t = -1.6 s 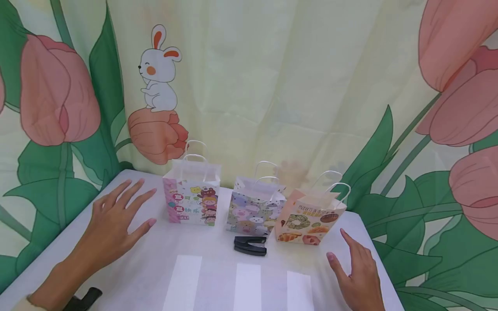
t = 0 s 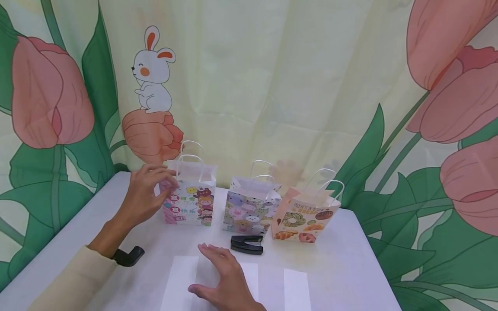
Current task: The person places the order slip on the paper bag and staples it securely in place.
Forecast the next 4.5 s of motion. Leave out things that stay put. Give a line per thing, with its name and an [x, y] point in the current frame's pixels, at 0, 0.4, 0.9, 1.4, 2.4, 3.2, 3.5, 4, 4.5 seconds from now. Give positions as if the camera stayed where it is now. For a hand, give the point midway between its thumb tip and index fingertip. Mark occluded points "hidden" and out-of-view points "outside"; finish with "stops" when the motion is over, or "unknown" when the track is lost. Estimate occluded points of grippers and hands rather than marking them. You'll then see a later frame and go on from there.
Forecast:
white paper order slip: [180, 283] [180, 283] [180, 283] [180, 283] [185, 270] [192, 229] [189, 218] [185, 207] [183, 202]
right hand: [194, 266] [185, 270] [184, 273] [185, 274] [190, 267] [196, 227] [193, 215] [190, 202] [189, 196]

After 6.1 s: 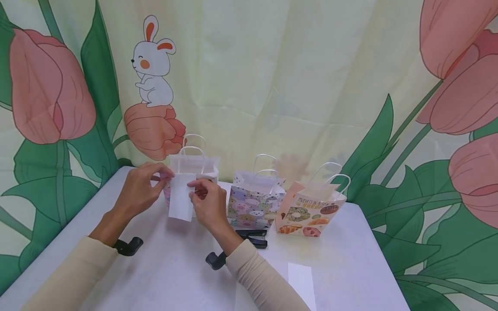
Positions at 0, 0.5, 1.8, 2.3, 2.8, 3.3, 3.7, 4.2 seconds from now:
black stapler: [252, 238] [252, 238] [252, 238] [250, 237] [249, 238] [243, 235] [231, 230] [217, 223]
right hand: [191, 189] [199, 201] [252, 236] [251, 238] [250, 242] [244, 239] [230, 234] [215, 228]

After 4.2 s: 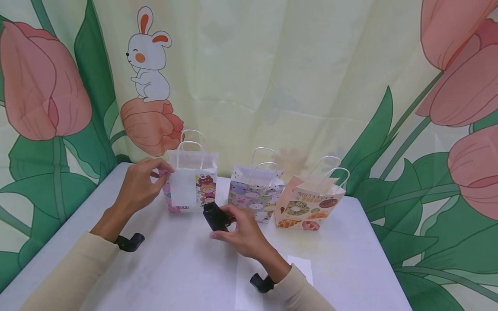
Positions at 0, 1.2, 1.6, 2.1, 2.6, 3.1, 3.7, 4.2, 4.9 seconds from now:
black stapler: [216, 219] [200, 186] [195, 175] [190, 165] [182, 161] [179, 162] [180, 159] [178, 167] [178, 172]
right hand: [214, 224] [198, 193] [192, 182] [188, 170] [180, 165] [178, 167] [178, 165] [176, 172] [177, 177]

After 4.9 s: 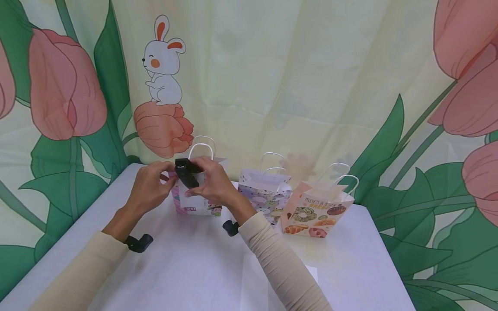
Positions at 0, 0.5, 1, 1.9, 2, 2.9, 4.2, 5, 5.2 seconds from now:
black stapler: [188, 174] [190, 165] [191, 164] [191, 163] [190, 164] [190, 159] [192, 157] [201, 146] [201, 146]
right hand: [186, 179] [188, 172] [189, 171] [188, 170] [188, 171] [187, 167] [188, 165] [195, 152] [196, 153]

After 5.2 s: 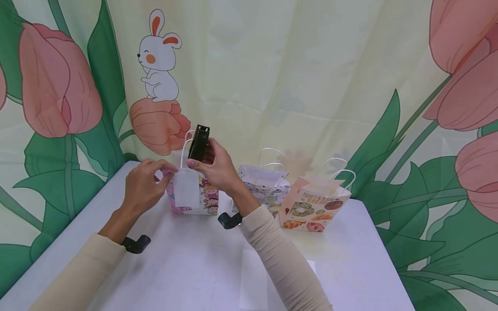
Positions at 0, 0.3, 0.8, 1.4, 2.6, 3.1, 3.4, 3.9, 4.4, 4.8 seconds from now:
black stapler: [198, 143] [198, 149] [205, 170] [220, 195] [252, 230] [258, 234] stops
left hand: [175, 172] [175, 173] [174, 174] [175, 172] [177, 170] [177, 168] [186, 168] [215, 180] [238, 187] [248, 189]
right hand: [194, 150] [195, 155] [205, 174] [222, 199] [254, 231] [260, 235] [261, 236] [264, 236] [262, 254] [259, 270]

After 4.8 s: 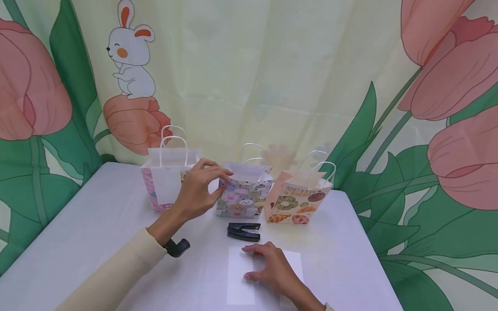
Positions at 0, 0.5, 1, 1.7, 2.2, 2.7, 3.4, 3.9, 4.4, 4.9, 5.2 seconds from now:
white paper order slip: [240, 276] [240, 276] [242, 278] [242, 268] [246, 243] [247, 221] [244, 208] [242, 204] [241, 203] [242, 198] [243, 195]
right hand: [245, 266] [244, 270] [244, 270] [248, 254] [254, 233] [257, 213] [253, 199] [251, 195] [251, 194] [255, 198] [258, 207]

